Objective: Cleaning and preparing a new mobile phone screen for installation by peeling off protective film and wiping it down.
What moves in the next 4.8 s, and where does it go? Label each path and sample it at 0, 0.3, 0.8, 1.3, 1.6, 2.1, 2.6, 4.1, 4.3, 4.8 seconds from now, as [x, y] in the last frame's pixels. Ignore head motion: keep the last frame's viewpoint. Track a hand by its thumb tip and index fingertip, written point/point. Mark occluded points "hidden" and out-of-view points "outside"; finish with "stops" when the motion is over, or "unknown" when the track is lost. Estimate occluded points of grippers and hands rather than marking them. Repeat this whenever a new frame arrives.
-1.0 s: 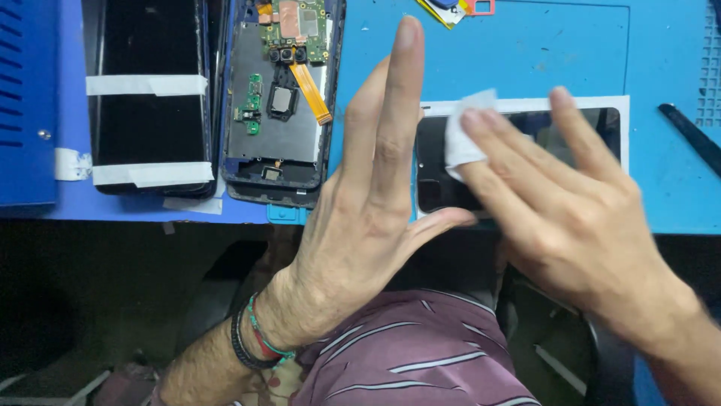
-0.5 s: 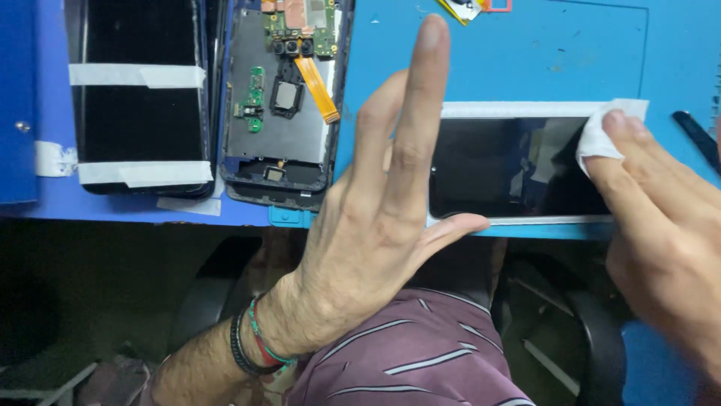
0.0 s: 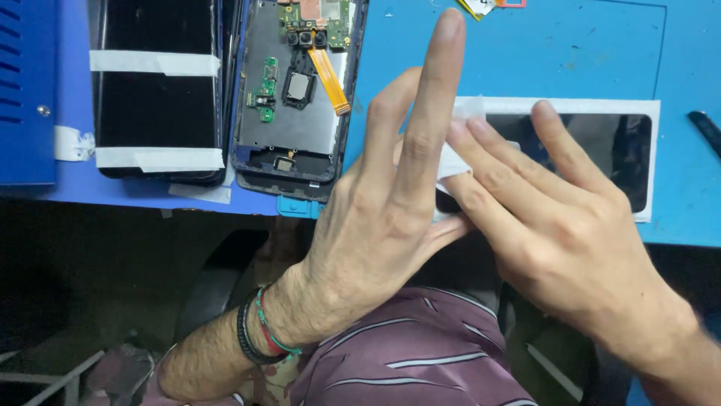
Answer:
white cleaning wipe: [456, 147] [468, 147] [508, 135] [615, 158] [613, 158] [558, 193] [602, 173] [535, 142] [471, 194] [467, 185]
left hand: [488, 216]/[450, 61] [480, 194]/[460, 64] [498, 232]/[464, 71] [501, 229]/[488, 96] [502, 235]/[476, 91] [515, 232]/[458, 90] [513, 232]/[462, 87] [506, 252]/[464, 87] [496, 224]/[460, 88] [506, 220]/[451, 83]
right hand: [526, 194]/[482, 166] [533, 202]/[488, 180] [555, 215]/[508, 177] [638, 238]/[579, 183] [631, 235]/[588, 182] [594, 249]/[566, 214] [628, 241]/[588, 212] [572, 197]/[520, 171] [519, 247]/[477, 206] [525, 229]/[479, 200]

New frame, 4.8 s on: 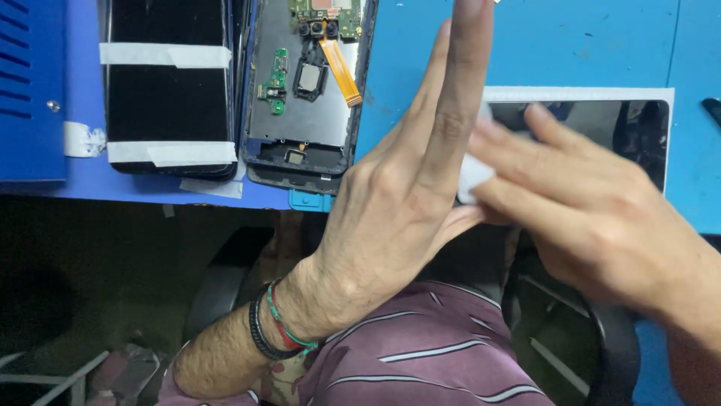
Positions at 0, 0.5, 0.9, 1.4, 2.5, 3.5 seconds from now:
white cleaning wipe: [475, 164] [480, 196] [589, 123] [631, 141] [568, 182] [673, 157]
left hand: [513, 201]/[463, 53] [495, 179]/[469, 47] [511, 216]/[453, 47] [518, 220]/[460, 55] stops
right hand: [534, 206]/[488, 178] [531, 238]/[495, 210] [622, 182]/[594, 151] [671, 196]/[622, 168] [600, 236]/[569, 209] [659, 216]/[630, 181]

